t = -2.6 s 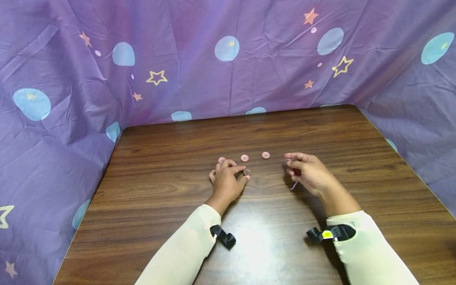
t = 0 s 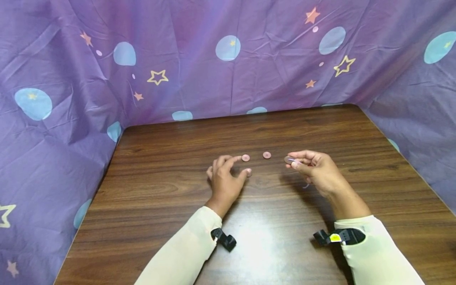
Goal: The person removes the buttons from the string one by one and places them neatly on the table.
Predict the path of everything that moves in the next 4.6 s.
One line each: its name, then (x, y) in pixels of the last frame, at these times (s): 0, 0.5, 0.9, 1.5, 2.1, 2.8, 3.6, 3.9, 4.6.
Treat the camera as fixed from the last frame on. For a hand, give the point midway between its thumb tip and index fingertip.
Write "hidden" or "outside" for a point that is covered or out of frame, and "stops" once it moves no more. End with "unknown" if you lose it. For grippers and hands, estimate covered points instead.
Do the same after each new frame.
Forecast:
gray button: (289, 159) (287, 160) (285, 161) (284, 162) (285, 162) (284, 163) (280, 162) (278, 163) (270, 162)
left hand: (253, 163) (264, 166) (273, 167) (285, 165) (289, 163) (290, 164) (286, 164) (284, 163) (276, 161)

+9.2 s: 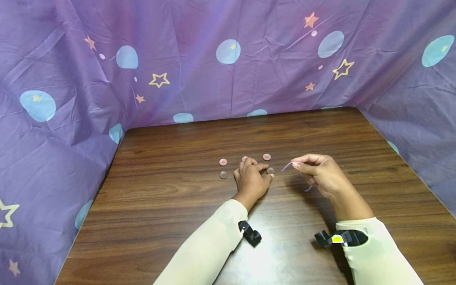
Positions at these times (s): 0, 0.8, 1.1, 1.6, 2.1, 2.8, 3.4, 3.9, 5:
purple string with buttons: (296, 163) (303, 165) (299, 165) (296, 165) (292, 168) (291, 171) (279, 180) (275, 185) (267, 186)
magenta button: hidden hidden hidden hidden (292, 167) (289, 169) (279, 178) (270, 182) (257, 187)
left hand: (276, 169) (275, 169) (274, 168) (267, 170) (264, 178) (261, 191) (259, 195) (258, 194) (254, 189)
right hand: (297, 163) (301, 162) (296, 161) (295, 163) (288, 167) (284, 168) (277, 179) (272, 182) (263, 184)

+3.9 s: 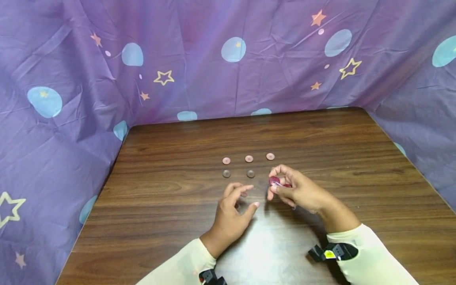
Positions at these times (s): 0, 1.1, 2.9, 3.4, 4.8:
purple string with buttons: (279, 184) (271, 186) (268, 190) (269, 188) (269, 182)
magenta button: (274, 181) (261, 186) (254, 190) (252, 191) (239, 188)
left hand: (262, 193) (258, 189) (259, 192) (258, 193) (245, 188)
right hand: (276, 182) (266, 184) (262, 189) (263, 189) (268, 181)

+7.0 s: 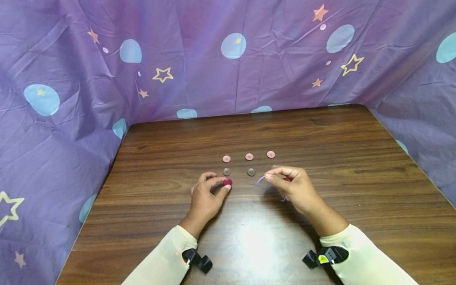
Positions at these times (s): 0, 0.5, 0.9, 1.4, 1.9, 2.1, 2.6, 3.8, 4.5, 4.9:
magenta button: hidden hidden hidden (275, 177) (273, 177) (272, 177) (272, 176) (265, 182) stops

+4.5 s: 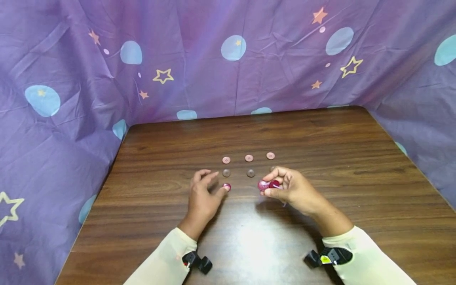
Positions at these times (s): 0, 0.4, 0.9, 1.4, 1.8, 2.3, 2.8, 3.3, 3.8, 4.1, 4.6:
purple string with buttons: (273, 185) (272, 184) (273, 183) (273, 181) (273, 181) (273, 181) (273, 180) (277, 182) (276, 179) (276, 178) (277, 173)
magenta button: (264, 185) (263, 184) (262, 183) (262, 183) (261, 182) (261, 182) (260, 183) (260, 183) (257, 183) (254, 180) (251, 180)
left hand: (230, 179) (242, 181) (260, 182) (267, 183) (268, 183) (268, 182) (267, 183) (267, 184) (265, 183) (261, 181) (258, 180)
right hand: (270, 187) (270, 185) (270, 184) (270, 183) (271, 182) (270, 182) (270, 182) (273, 183) (275, 180) (277, 179) (281, 174)

